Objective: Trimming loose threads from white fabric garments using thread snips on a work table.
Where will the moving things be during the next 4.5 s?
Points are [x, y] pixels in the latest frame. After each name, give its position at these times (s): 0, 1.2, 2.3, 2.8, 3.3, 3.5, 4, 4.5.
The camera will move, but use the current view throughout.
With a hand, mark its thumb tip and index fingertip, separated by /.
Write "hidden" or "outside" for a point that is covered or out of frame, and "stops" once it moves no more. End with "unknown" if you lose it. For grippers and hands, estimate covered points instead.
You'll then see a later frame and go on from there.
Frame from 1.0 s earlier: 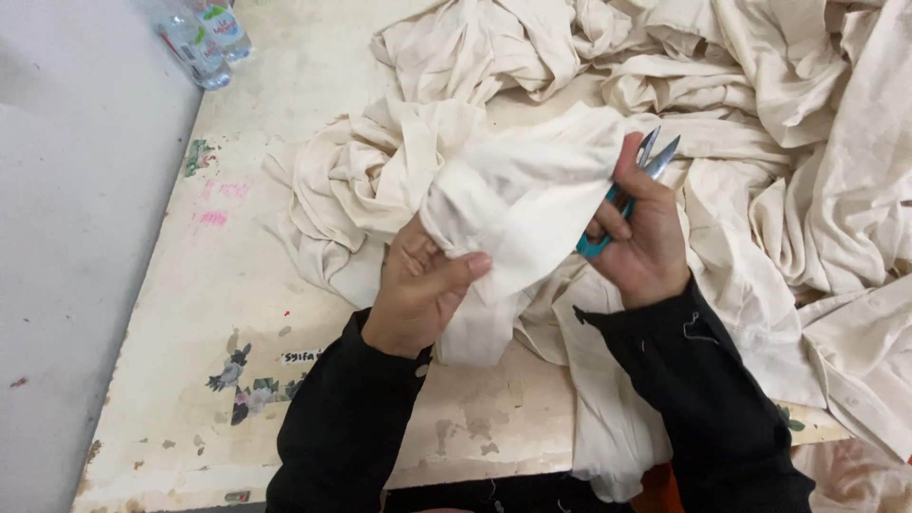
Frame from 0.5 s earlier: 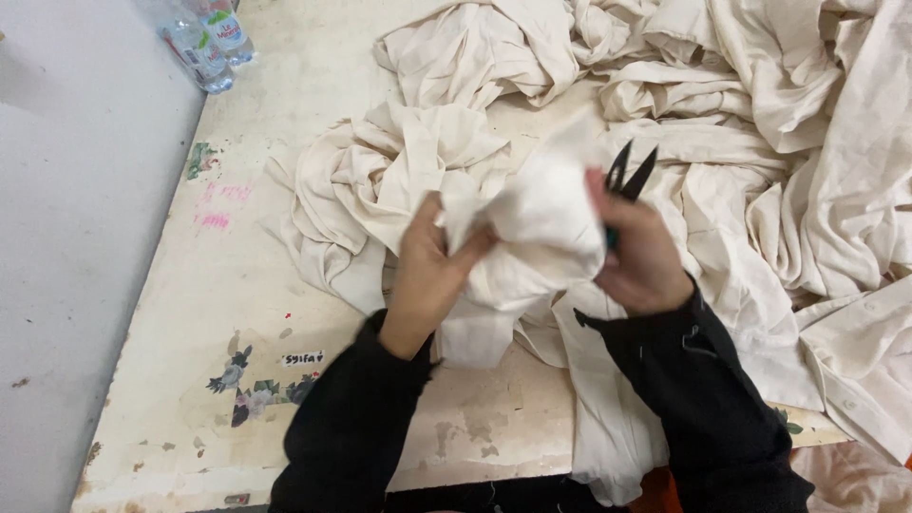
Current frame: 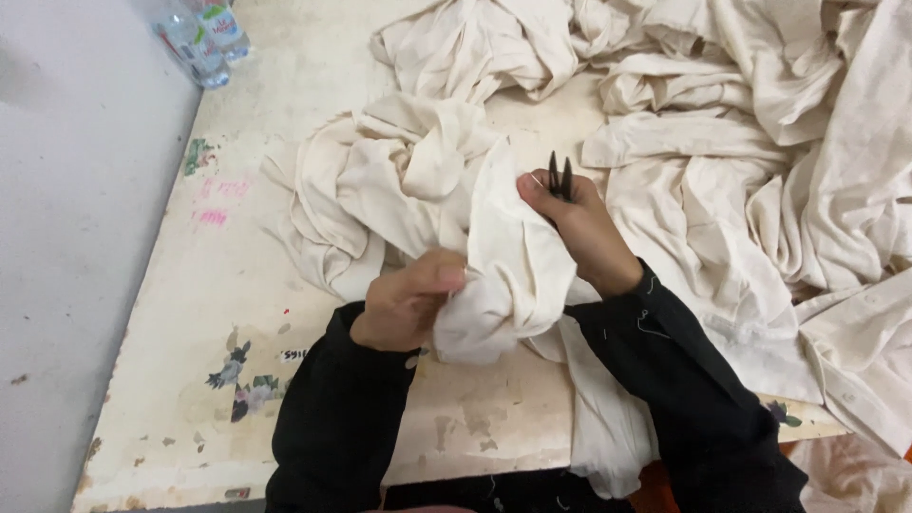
cream-white shirt: [435, 214] [429, 221] [412, 217] [416, 213] [430, 206] [433, 208] [436, 208] [429, 216]
teal-handled thread snips: [560, 188] [527, 209] [520, 278] [475, 325] [506, 304] [556, 287] [514, 332] [514, 310]
left hand: [465, 251]/[480, 240] [403, 241]/[393, 227] [467, 262]/[448, 241] [446, 262]/[445, 255] [440, 254]/[436, 242] [451, 300]/[461, 283] [474, 281]/[479, 277] [472, 277]/[471, 302]
right hand: [524, 176]/[526, 193] [487, 213]/[504, 187] [502, 253]/[491, 248] [456, 304]/[450, 294] [497, 281]/[479, 284] [533, 276]/[507, 270] [497, 318]/[478, 306] [491, 292]/[489, 289]

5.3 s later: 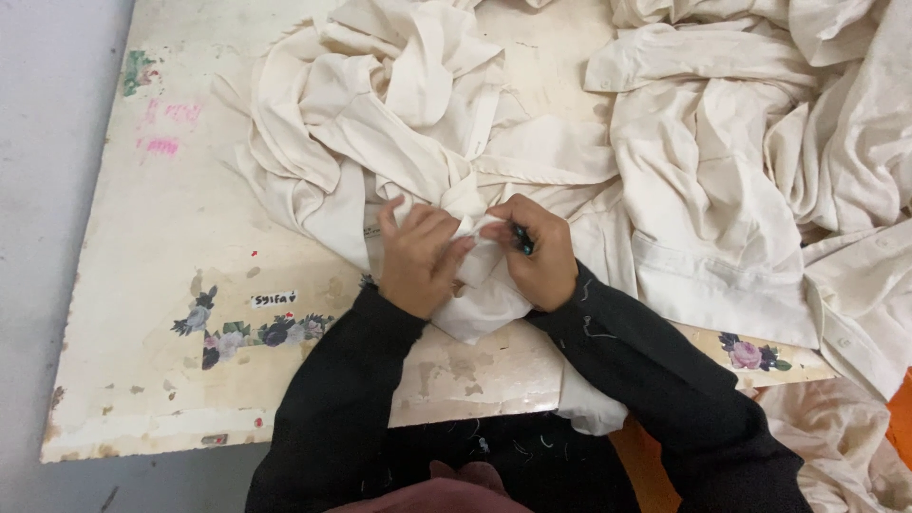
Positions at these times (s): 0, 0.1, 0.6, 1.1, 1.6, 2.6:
cream-white shirt: [406, 150] [409, 151] [401, 165] [390, 192] [454, 222] [392, 139]
teal-handled thread snips: [520, 238] [519, 243] [497, 235] [481, 295] [909, 139] [550, 141]
left hand: [472, 234]/[464, 241] [471, 240]/[466, 238] [290, 179]/[206, 179] [319, 181]/[334, 189] outside [413, 203]/[361, 127]
right hand: [482, 226]/[478, 225] [477, 235]/[475, 236] [477, 245]/[484, 223] [470, 306]/[457, 288] [805, 134]/[838, 93] [530, 138]/[524, 122]

